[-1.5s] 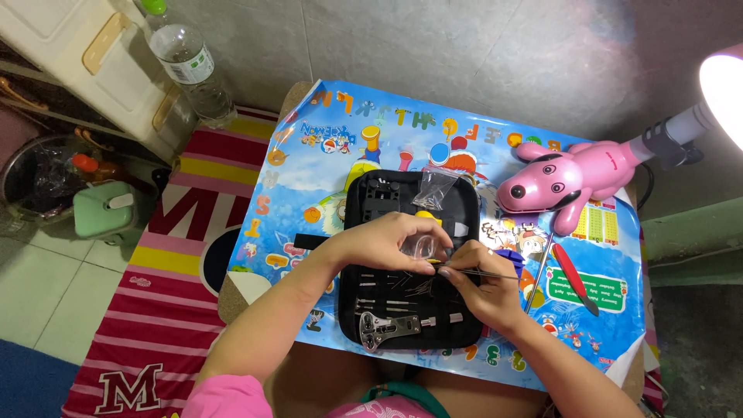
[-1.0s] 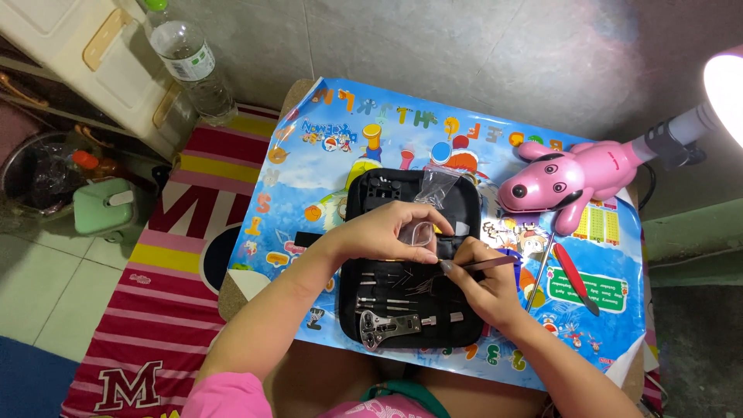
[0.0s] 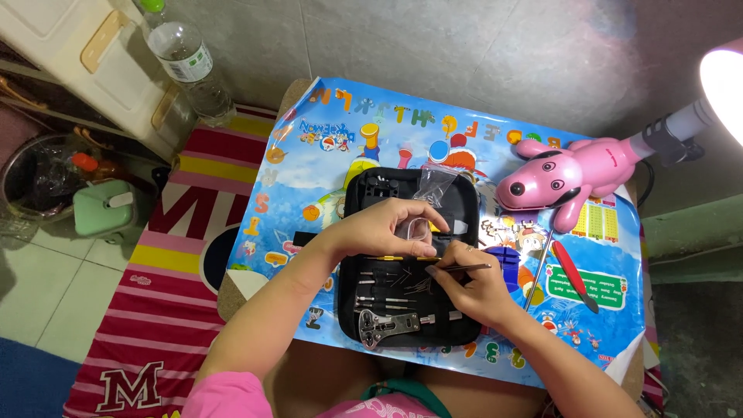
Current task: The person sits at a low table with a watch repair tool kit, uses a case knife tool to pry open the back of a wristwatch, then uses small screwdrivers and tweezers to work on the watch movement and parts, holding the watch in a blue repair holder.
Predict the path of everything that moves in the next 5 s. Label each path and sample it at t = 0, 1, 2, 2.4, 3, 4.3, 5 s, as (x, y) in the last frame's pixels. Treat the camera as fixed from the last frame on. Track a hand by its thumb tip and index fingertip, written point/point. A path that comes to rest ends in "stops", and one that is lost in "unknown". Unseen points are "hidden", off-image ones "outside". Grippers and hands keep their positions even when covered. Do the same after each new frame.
metal tweezers: (459, 268) (462, 268) (467, 265) (457, 273) (455, 273) (490, 264) (455, 274)
small clear plastic bag of pins: (416, 231) (416, 231) (412, 228) (412, 229) (416, 233) (426, 249) (418, 215)
left hand: (430, 255)/(443, 230) (431, 255)/(444, 230) (430, 252)/(445, 226) (430, 251)/(442, 231) (423, 263)/(447, 219) (421, 274)/(450, 242) (423, 232)/(442, 196)
right hand: (433, 269)/(439, 273) (434, 267)/(440, 271) (433, 264)/(439, 267) (427, 276)/(430, 273) (424, 275)/(427, 271) (466, 266)/(469, 258) (427, 276)/(421, 267)

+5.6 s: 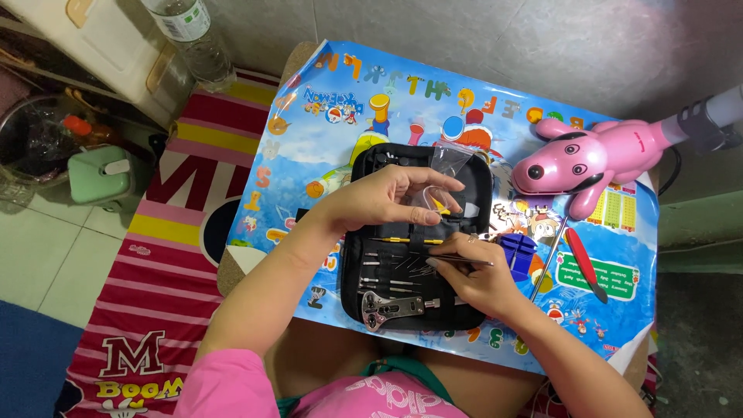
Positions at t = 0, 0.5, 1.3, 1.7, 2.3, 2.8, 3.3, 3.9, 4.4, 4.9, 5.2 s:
metal tweezers: (460, 260) (504, 251) (461, 269) (467, 263) (510, 244) (462, 265) (461, 268) (495, 261) (511, 250) (465, 269) (460, 270)
small clear plastic bag of pins: (431, 200) (434, 218) (430, 203) (431, 206) (436, 220) (431, 207) (431, 208) (433, 224) (432, 233) (431, 200) (433, 207)
left hand: (437, 221)/(459, 185) (434, 242)/(463, 206) (436, 223)/(460, 188) (437, 230)/(461, 197) (433, 242)/(465, 210) (436, 227)/(461, 195) (435, 228)/(461, 197) (432, 247)/(464, 218) (430, 257)/(465, 229) (437, 220)/(462, 187) (438, 228)/(463, 196)
right hand: (436, 261)/(430, 254) (480, 253)/(484, 249) (433, 273)/(427, 266) (439, 271)/(438, 268) (487, 247)/(489, 241) (444, 272)/(442, 268) (444, 273)/(439, 270) (474, 267)/(479, 266) (476, 249)/(484, 242) (446, 277)/(445, 271) (445, 276)/(438, 274)

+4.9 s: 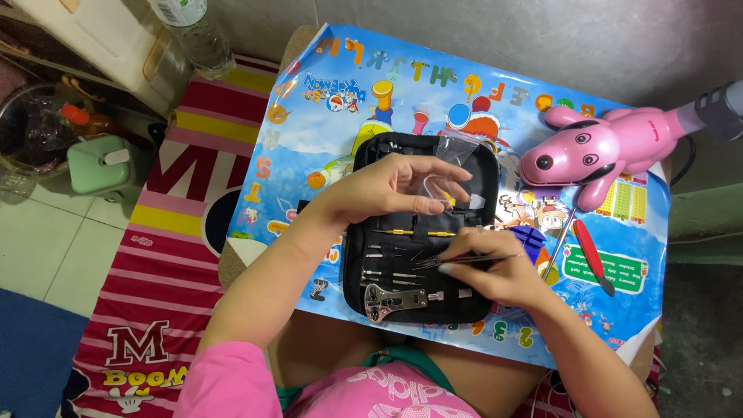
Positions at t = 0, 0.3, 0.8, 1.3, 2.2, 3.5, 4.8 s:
metal tweezers: (469, 260) (464, 260) (482, 254) (517, 240) (486, 250) (519, 240) (473, 271)
small clear plastic bag of pins: (434, 189) (436, 197) (435, 207) (437, 221) (436, 204) (437, 221) (436, 214)
left hand: (440, 210)/(466, 176) (442, 218)/(467, 185) (438, 230)/(468, 199) (434, 244)/(468, 216) (439, 226)/(468, 193) (433, 244)/(468, 214) (435, 235)/(469, 203)
right hand: (449, 268)/(448, 262) (448, 266)/(441, 264) (456, 265)/(461, 263) (502, 246)/(507, 241) (456, 260)/(459, 257) (495, 243)/(501, 240) (448, 275)/(447, 271)

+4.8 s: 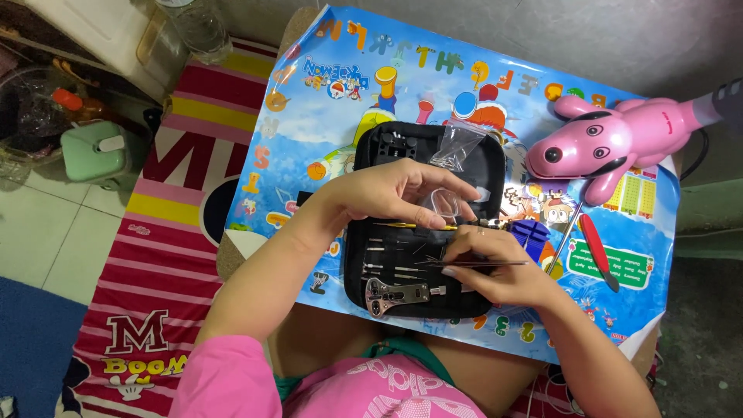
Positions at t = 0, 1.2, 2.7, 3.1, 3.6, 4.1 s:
metal tweezers: (478, 264) (492, 257) (472, 249) (474, 246) (511, 232) (495, 245)
left hand: (440, 227)/(475, 194) (441, 231)/(474, 199) (444, 217)/(472, 185) (443, 221)/(471, 191) (439, 241)/(471, 215) (440, 230)/(473, 200)
right hand: (452, 268)/(451, 263) (455, 263)/(459, 265) (443, 254)/(443, 251) (448, 254)/(446, 249) (491, 235)/(497, 233) (458, 253)/(466, 253)

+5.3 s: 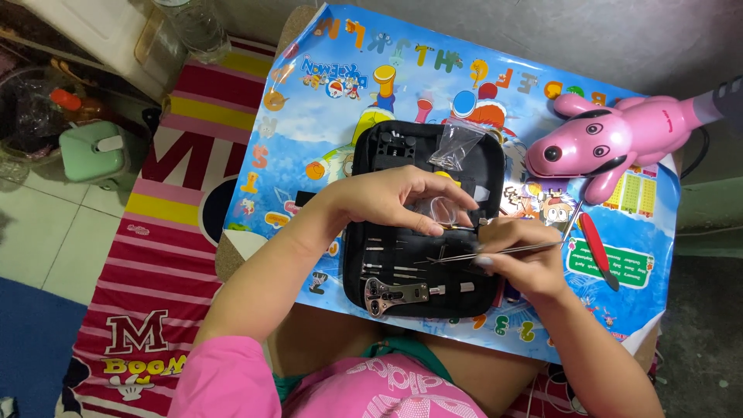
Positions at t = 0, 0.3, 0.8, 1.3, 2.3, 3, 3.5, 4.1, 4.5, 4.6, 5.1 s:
metal tweezers: (502, 252) (518, 230) (513, 234) (481, 274) (402, 359) (416, 335) (423, 322) (411, 364) (438, 401) (447, 414) outside
small clear plastic bag of pins: (439, 211) (440, 218) (440, 208) (435, 204) (417, 244) (409, 227) (409, 227) (409, 227) (409, 227) (409, 227) (432, 239)
left hand: (438, 236)/(471, 207) (436, 242)/(471, 216) (437, 232)/(470, 203) (434, 229)/(466, 200) (395, 253)/(423, 227) (253, 319)/(247, 321) (253, 307)/(244, 316) (233, 331)/(227, 329) (309, 331)/(309, 327) (376, 306)/(379, 305) (427, 263)/(454, 235)
right hand: (473, 260)/(482, 260) (488, 231)/(496, 226) (488, 234)/(497, 228) (456, 269)/(461, 265) (380, 367)/(380, 358) (413, 314)/(416, 310) (406, 319)/(410, 313) (390, 361)/(391, 350) (410, 398)/(412, 392) (415, 406)/(418, 403) (496, 416)/(498, 404)

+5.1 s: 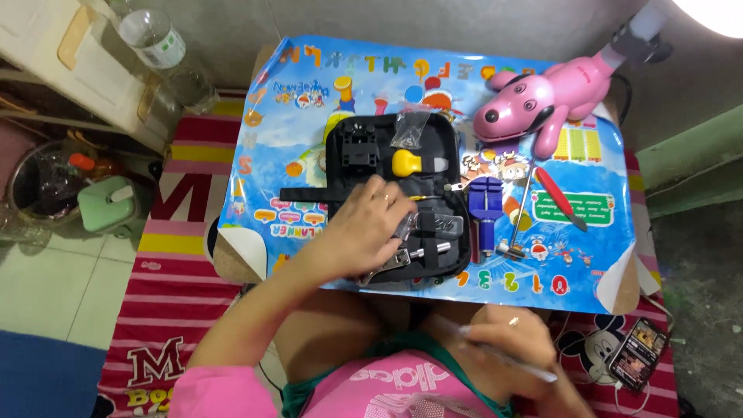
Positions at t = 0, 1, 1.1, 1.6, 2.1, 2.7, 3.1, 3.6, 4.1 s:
metal tweezers: (502, 354) (421, 228) (420, 230) (412, 234) (459, 208) (438, 213) (424, 223) (453, 201) (431, 220)
small clear plastic bag of pins: (404, 225) (411, 211) (408, 215) (405, 208) (408, 221) (400, 212) stops
left hand: (394, 237)/(411, 208) (400, 218)/(428, 187) (399, 227)/(427, 186) (400, 215)/(421, 185) (393, 232)/(428, 197) (388, 221)/(423, 185) (384, 227)/(423, 191) (385, 228)/(422, 195) (385, 221)/(421, 189)
right hand: (465, 352)/(463, 337) (398, 234)/(400, 234) (397, 235)/(398, 236) (392, 237)/(391, 238) (429, 216)/(432, 219) (415, 218)/(415, 221) (410, 227)/(407, 229) (425, 210)/(429, 211) (409, 226)/(410, 227)

